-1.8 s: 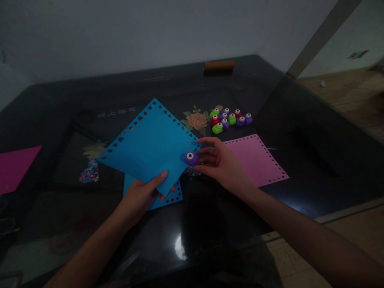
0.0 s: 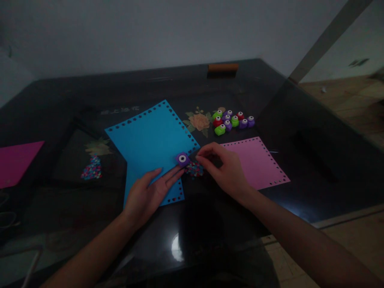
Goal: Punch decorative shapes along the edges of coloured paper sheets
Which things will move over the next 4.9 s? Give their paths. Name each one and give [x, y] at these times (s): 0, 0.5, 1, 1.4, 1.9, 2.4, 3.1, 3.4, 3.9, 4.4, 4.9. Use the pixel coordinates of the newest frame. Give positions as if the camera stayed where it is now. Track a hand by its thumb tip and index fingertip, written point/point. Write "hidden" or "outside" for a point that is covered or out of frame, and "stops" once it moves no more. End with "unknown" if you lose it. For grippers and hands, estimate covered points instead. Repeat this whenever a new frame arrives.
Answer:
blue paper sheet with punched edges: [154, 142] [156, 145] [178, 133] [177, 143] hidden hidden [171, 148] [173, 147] [174, 146] [185, 147] [213, 168]
purple craft punch: [182, 160] [191, 161] [209, 149] [210, 150] [210, 151] [213, 147] [235, 126] [215, 136] [215, 133] [214, 130] [214, 127]
left hand: [164, 168]/[167, 152] [178, 178]/[181, 167] [194, 162]/[196, 162] [191, 164]/[195, 170] unknown
right hand: [195, 159]/[197, 158] [191, 167]/[192, 159] [204, 155]/[207, 149] [207, 155]/[209, 149] [209, 156]/[210, 150] [211, 152]/[211, 145] [229, 131]/[230, 122] [217, 137]/[213, 131] [210, 132]/[207, 126] [226, 125]/[223, 122] [244, 146]/[237, 155]

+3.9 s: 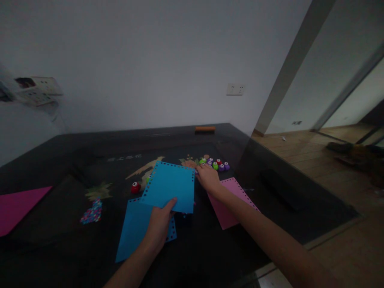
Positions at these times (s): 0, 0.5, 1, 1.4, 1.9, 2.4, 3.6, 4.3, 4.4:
blue paper sheet with punched edges: [170, 186] [179, 187] [200, 203] [200, 201] [217, 186] [236, 191] [232, 198] stops
left hand: [176, 196]/[169, 186] [180, 196]/[173, 186] [194, 210]/[192, 204] [194, 205]/[191, 200] [187, 201]/[188, 197] [217, 220]/[226, 210] [218, 224]/[218, 204] stops
right hand: [198, 174]/[195, 170] [208, 169]/[206, 167] [219, 184]/[217, 192] [216, 192]/[219, 192] [230, 181]/[231, 178] [247, 186]/[248, 179] [242, 189]/[242, 182] stops

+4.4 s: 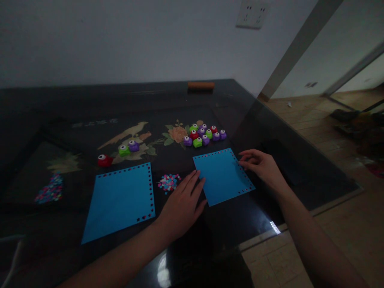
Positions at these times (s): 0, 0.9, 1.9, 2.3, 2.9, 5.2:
blue paper sheet with punched edges: [122, 199] [122, 199] [122, 199] [122, 199] [122, 199] [146, 181]
left hand: [204, 200]/[206, 180] [204, 201]/[210, 181] [208, 211]/[214, 191] [118, 177]/[127, 167] [119, 193]/[117, 170] [118, 176]/[122, 184]
right hand: [237, 163]/[239, 155] [238, 163]/[238, 158] [235, 163]/[236, 156] [239, 156]/[238, 153] [146, 181]/[141, 162] [168, 180]/[179, 182]

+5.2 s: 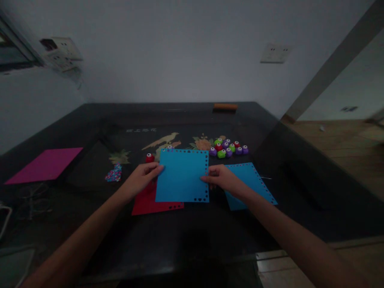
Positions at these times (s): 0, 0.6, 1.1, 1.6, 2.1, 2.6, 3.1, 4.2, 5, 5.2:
blue paper sheet with punched edges: [183, 176] [199, 172] [202, 167] [206, 162] [208, 159] [211, 156] [218, 152] [216, 151] [214, 165] [212, 163]
green craft punch: [164, 152] [164, 152] [164, 152] [164, 152] [160, 145] [192, 178] [196, 178] [197, 180] stops
left hand: [165, 168]/[164, 176] [187, 171]/[185, 174] [165, 149]/[166, 148] [165, 155]/[165, 148] [164, 150]/[161, 144] [200, 180]/[200, 175] [197, 178]/[198, 175] [201, 182]/[198, 179] [203, 183]/[200, 182] [202, 183]/[200, 183]
right hand: [199, 179]/[207, 183] [208, 183]/[219, 186] [209, 178]/[217, 181] [210, 174]/[217, 178] [212, 172]/[218, 177] [212, 170]/[213, 174] [215, 168]/[219, 174] [214, 171]/[219, 178] [208, 174]/[214, 181] [207, 174]/[217, 183]

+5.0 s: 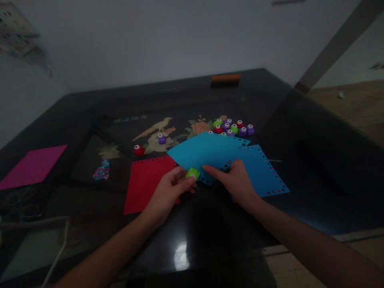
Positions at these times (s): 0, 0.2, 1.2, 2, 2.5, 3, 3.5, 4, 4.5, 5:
right hand: [203, 166]/[211, 173] [202, 166]/[215, 175] [203, 165]/[219, 174] [202, 165]/[221, 174] stops

